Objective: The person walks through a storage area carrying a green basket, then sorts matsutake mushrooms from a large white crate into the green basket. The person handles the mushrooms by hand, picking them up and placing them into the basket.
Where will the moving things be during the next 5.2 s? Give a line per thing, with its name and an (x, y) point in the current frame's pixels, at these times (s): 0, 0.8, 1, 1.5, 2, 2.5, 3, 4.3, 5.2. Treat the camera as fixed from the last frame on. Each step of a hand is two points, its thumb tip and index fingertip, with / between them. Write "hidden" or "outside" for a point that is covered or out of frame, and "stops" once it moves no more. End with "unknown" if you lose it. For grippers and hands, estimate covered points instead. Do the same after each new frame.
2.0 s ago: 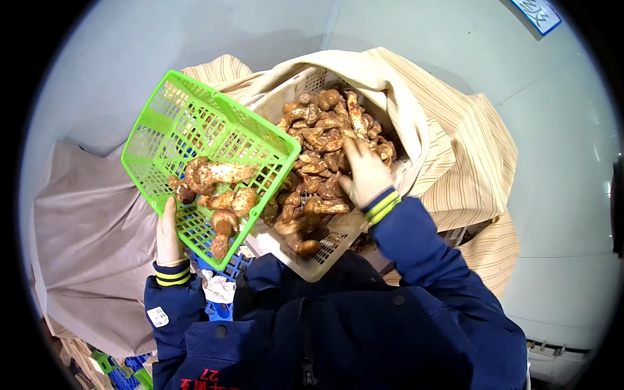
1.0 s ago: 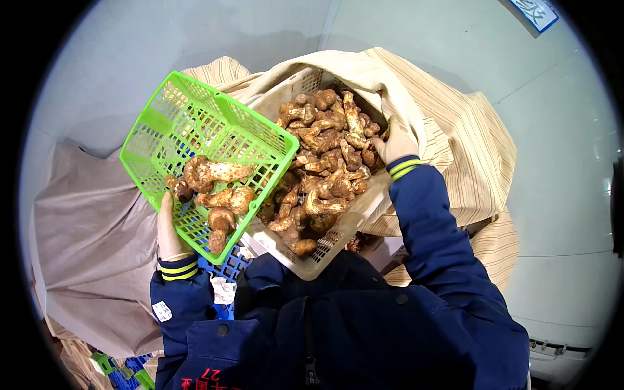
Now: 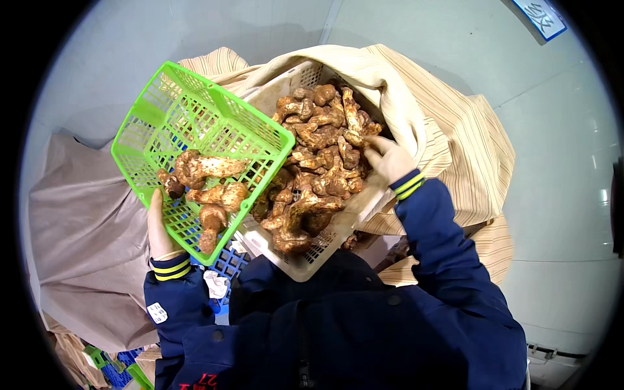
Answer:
green plastic basket: (200, 159) (182, 173) (184, 172) (182, 173) (188, 171) stops
thick pale matsutake: (352, 117) (352, 117) (352, 117) (336, 122) (323, 181) (312, 180) stops
stubby brown matsutake: hidden hidden hidden hidden (362, 124) (355, 135) (358, 135) (313, 152) (301, 158)
left hand: (157, 194)/(171, 181) (144, 205)/(161, 199) (144, 202)/(160, 199) (145, 209)/(159, 203) (149, 206)/(158, 201) (147, 205)/(156, 200) (149, 202)/(158, 197) (145, 208)/(153, 204) (148, 206)/(158, 200)
right hand: (367, 151)/(365, 138) (371, 144)/(363, 136) (367, 128)/(353, 113) (357, 117)/(350, 100) (353, 172)/(345, 160) (365, 126)/(360, 125) (377, 136)/(365, 122) (347, 135)/(332, 126) (353, 111)/(349, 108)

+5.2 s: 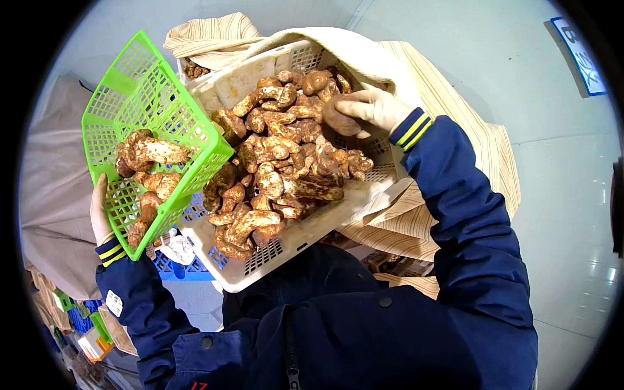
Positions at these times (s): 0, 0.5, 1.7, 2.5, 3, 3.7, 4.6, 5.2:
matsutake with wide dark cap: (343, 116) (301, 126) stops
right hand: (343, 107)/(344, 102) (358, 166)/(363, 160) (345, 117)/(345, 92) (346, 117)/(343, 101) (336, 98)/(337, 85) (379, 118)/(363, 122) (354, 143)/(345, 126) (322, 115)/(330, 99)

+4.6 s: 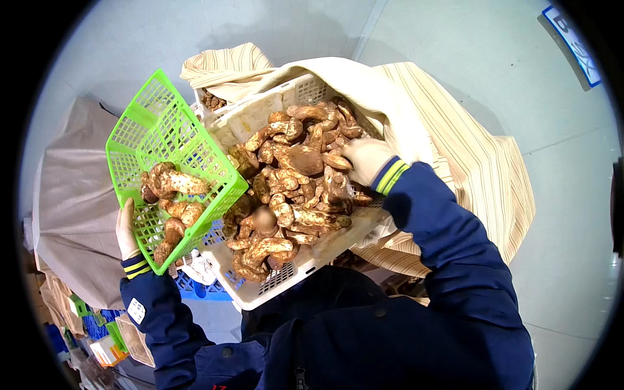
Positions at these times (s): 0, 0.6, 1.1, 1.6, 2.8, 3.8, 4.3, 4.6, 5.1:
green plastic basket: (172, 170) (172, 170) (172, 170) (173, 171) (182, 155) (191, 157) (172, 168) (150, 172) (126, 252)
matsutake with round reddish cap: (317, 113) (324, 119) (347, 139) (349, 138) (244, 126) (197, 173) hidden hidden hidden
left hand: (128, 201)/(135, 198) (127, 201)/(134, 197) (128, 201)/(135, 197) (128, 202)/(136, 197) (139, 190)/(143, 184) (176, 194)/(175, 187) (144, 195)/(153, 192) (131, 207)/(140, 202) (134, 272)/(136, 264)
right hand: (360, 170)/(351, 154) (330, 145)/(338, 128) (352, 151)/(342, 150) (369, 135)/(330, 152) (251, 143)/(248, 114) (314, 162)/(313, 152) (429, 276)/(445, 262) (403, 325)/(407, 318) (385, 320)/(385, 314)

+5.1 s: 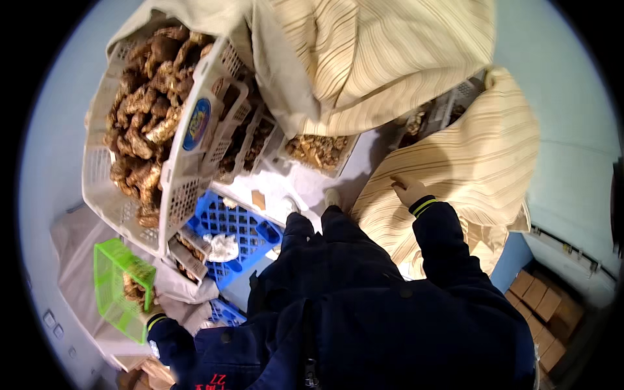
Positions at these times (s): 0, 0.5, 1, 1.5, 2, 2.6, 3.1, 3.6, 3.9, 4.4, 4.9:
green plastic basket: (124, 288) (230, 267) (269, 230) (324, 169) (250, 93) (97, 171) (82, 120) (92, 149) (90, 158) (110, 125) (113, 145)
cream striped cloth cover: (361, 54) (361, 54) (361, 54) (361, 54) (361, 54) (337, 21) (357, 19) outside outside outside outside
matsutake with round reddish cap: hidden hidden (281, 217) (354, 177) (266, 91) (102, 166) (88, 114) (91, 132) (92, 139) (101, 114) (99, 136)
left hand: (139, 298)/(139, 290) (242, 269)/(245, 261) (282, 257)/(278, 249) (293, 206)/(285, 182) (183, 174)/(186, 151) (92, 228)/(97, 213) (70, 188)/(78, 170) (82, 209)/(91, 200) (86, 211)/(92, 204) (100, 188)/(102, 179) (109, 205)/(112, 196)
right hand: (396, 185)/(393, 178) (357, 202)/(354, 196) (340, 189)/(339, 179) (388, 111)/(390, 90) (414, 115)/(410, 114) (284, 81)/(306, 74) (510, 31)/(509, 27) unknown

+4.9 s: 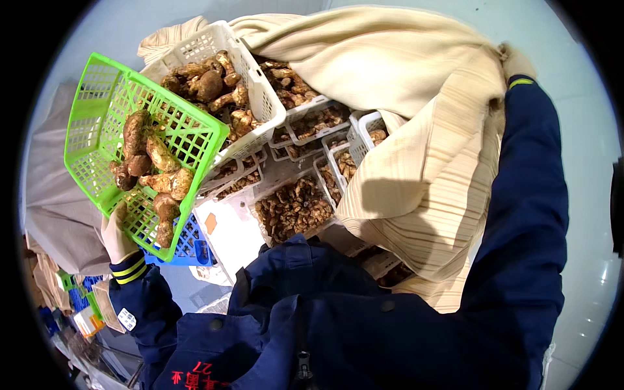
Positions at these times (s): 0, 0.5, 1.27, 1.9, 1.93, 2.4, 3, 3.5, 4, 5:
green plastic basket: (141, 154) (136, 159) (135, 161) (130, 163) (129, 163) (172, 125) (290, 125) (284, 122) stops
cream striped cloth cover: (409, 112) (412, 112) (424, 123) (464, 93) (463, 92) (475, 110) (475, 137) (480, 125) (448, 81) (454, 82)
matsutake with round reddish cap: (135, 135) (134, 138) (132, 138) (130, 141) (129, 142) (186, 130) (289, 124) (283, 124) (285, 137) (280, 134)
slender matsutake with brown cap: hidden hidden hidden hidden hidden hidden hidden hidden (473, 128) (489, 131)
left hand: (118, 205)/(122, 196) (117, 209)/(119, 199) (113, 208)/(118, 200) (111, 206)/(119, 199) (111, 208)/(119, 200) (130, 175)/(140, 162) (230, 151)/(233, 137) (226, 149)/(228, 134) (230, 152)/(230, 141) (227, 156)/(227, 140)
right hand: (505, 51)/(501, 44) (401, 210)/(393, 175) (481, 172)/(489, 151) (533, 120)/(535, 115) (524, 120)/(526, 115) (457, 183)/(460, 156) (491, 229)/(491, 227) (508, 162)/(507, 153) (499, 128)/(501, 123) (478, 129)/(478, 115)

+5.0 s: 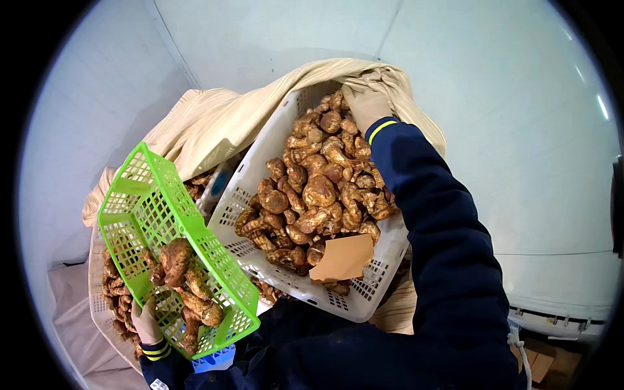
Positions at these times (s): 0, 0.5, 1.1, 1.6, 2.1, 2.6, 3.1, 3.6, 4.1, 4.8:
green plastic basket: (175, 252) (179, 245) (181, 245) (180, 243) (177, 240) (175, 243) (186, 242) stops
matsutake with round reddish cap: (175, 259) (185, 253) (183, 250) (187, 249) (179, 251) (177, 244) (185, 244) (192, 239) stops
slender matsutake with brown cap: (356, 100) (355, 98) (317, 164) (296, 164) (150, 239) (165, 219) (171, 221) (156, 225) (148, 229) (147, 228)
long matsutake with mottled cap: hidden hidden hidden hidden hidden hidden hidden (374, 142) (357, 150) (321, 256)
left hand: (149, 300)/(147, 287) (154, 294)/(151, 280) (154, 291)/(152, 278) (157, 291)/(152, 277) (153, 288)/(150, 274) (149, 287)/(149, 276) (158, 284)/(157, 273) stops
right hand: (359, 101)/(349, 86) (367, 110)/(354, 85) (324, 161)/(297, 143) (309, 191)/(307, 131) (185, 257)/(148, 215) (343, 176)/(341, 161) (391, 130)/(397, 123) (374, 154)/(361, 141) (351, 160)/(349, 144) (352, 147)/(354, 123)

